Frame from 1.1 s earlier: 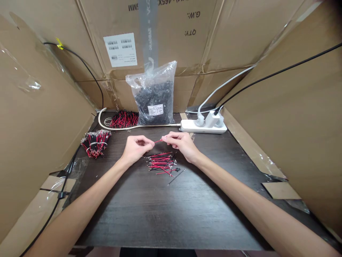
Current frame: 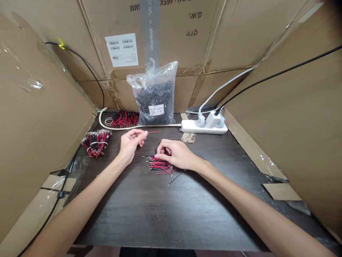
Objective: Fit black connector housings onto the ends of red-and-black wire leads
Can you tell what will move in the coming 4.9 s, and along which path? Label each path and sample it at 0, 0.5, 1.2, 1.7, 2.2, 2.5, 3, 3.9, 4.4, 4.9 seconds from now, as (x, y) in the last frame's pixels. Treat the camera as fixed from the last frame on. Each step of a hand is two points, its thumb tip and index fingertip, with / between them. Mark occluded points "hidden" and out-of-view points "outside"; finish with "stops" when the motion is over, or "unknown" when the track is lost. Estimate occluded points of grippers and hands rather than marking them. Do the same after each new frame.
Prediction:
red wire lead: (153, 132) (154, 133) (155, 133) (155, 133) (155, 133) (155, 133) (156, 133) (158, 138) stops
left hand: (149, 133)/(145, 135) (149, 133)/(145, 135) (150, 134)/(146, 135) (150, 135)/(146, 135) (150, 135)/(147, 135) (150, 135)/(147, 135) (153, 140)/(150, 135) (156, 141)/(154, 137) (157, 140)/(151, 139) (158, 142)/(151, 141)
right hand: (155, 156)/(160, 156) (157, 147)/(160, 151) (161, 140)/(158, 143) (157, 163)/(158, 158) (158, 155)/(155, 152) (159, 151)/(155, 151) (164, 133)/(166, 141) (163, 139)/(164, 134) stops

